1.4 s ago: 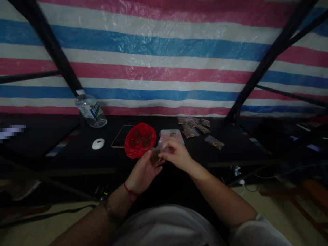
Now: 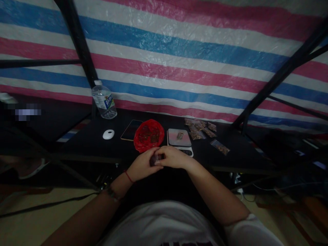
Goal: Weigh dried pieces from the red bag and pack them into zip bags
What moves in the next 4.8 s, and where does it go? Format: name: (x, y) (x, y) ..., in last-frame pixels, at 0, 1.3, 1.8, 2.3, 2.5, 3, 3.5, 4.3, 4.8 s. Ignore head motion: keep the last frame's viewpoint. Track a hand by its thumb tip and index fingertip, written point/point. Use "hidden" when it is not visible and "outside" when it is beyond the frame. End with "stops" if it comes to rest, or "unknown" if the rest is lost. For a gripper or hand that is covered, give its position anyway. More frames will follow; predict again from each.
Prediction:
small clear zip bag: (155, 159) (147, 152) stops
left hand: (161, 168)/(162, 151) (149, 154)/(148, 154) (148, 154)/(148, 155) (148, 154)/(147, 154) (148, 155)/(147, 154) (147, 155)/(147, 154) (148, 154)/(147, 154) stops
right hand: (157, 161)/(156, 161) (174, 125)/(172, 125) (167, 128)/(164, 128) (157, 139)/(153, 138) (160, 138)/(155, 138) (160, 138)/(156, 138) (160, 134)/(158, 133) (183, 131)/(180, 131) (159, 136)/(155, 136)

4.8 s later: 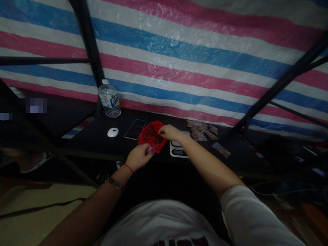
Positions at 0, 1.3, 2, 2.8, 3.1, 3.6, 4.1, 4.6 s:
small clear zip bag: (150, 150) (151, 152) (156, 156) stops
left hand: (152, 152)/(150, 153) (153, 152)/(151, 153) (155, 158)/(156, 157) stops

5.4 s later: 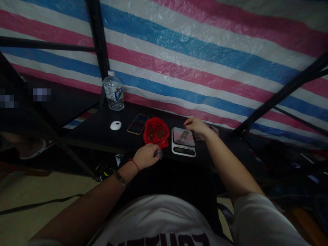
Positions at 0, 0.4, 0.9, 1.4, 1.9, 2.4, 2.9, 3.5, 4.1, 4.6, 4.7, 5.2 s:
right hand: (186, 128)/(184, 126) (188, 132)/(185, 131) (188, 131)/(185, 129) (188, 129)/(185, 128) (161, 131)/(160, 132) (162, 128)/(162, 128) (189, 132)/(189, 133) (170, 135)/(166, 135) (161, 139)/(163, 140) (181, 125)/(180, 125) (188, 126)/(187, 127) (170, 135)/(166, 135)

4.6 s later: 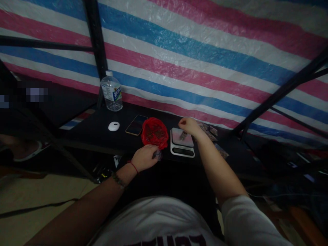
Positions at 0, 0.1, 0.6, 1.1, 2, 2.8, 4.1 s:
right hand: (180, 125)/(178, 125) (187, 127)/(186, 127) (168, 136)/(165, 135) (160, 146)/(160, 144) (156, 139)/(157, 140) (161, 142)/(158, 141) (163, 143)/(162, 142)

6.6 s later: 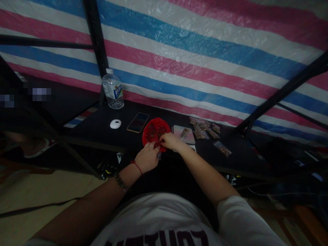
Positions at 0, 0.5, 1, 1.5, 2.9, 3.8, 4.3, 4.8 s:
left hand: (157, 156)/(160, 148) (156, 153)/(159, 143) (159, 151)/(162, 141) (157, 149)/(158, 143) (155, 150)/(156, 143) (154, 150)/(157, 142) (155, 151)/(158, 144) (155, 151)/(158, 145)
right hand: (162, 143)/(159, 143) (164, 136)/(162, 136) (187, 129)/(185, 129) (166, 136)/(162, 135) (163, 135)/(160, 135) (161, 132)/(160, 133) (157, 130)/(155, 130) (154, 135)/(150, 134)

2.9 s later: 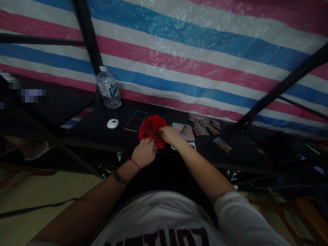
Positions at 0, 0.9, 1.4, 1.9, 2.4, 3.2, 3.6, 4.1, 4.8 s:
left hand: (153, 148)/(155, 142) (153, 148)/(156, 140) (154, 150)/(157, 142) (154, 150)/(157, 143) (153, 151)/(157, 143) (153, 149)/(158, 142) (153, 149)/(157, 141) (153, 149)/(157, 142) (157, 151)/(160, 136)
right hand: (161, 133)/(159, 133) (160, 130)/(159, 131) (156, 128)/(154, 129) (153, 133)/(149, 133) (151, 133)/(150, 131) (155, 129)/(152, 127) (188, 125)/(186, 122) (188, 125)/(186, 126) (159, 153)/(155, 153)

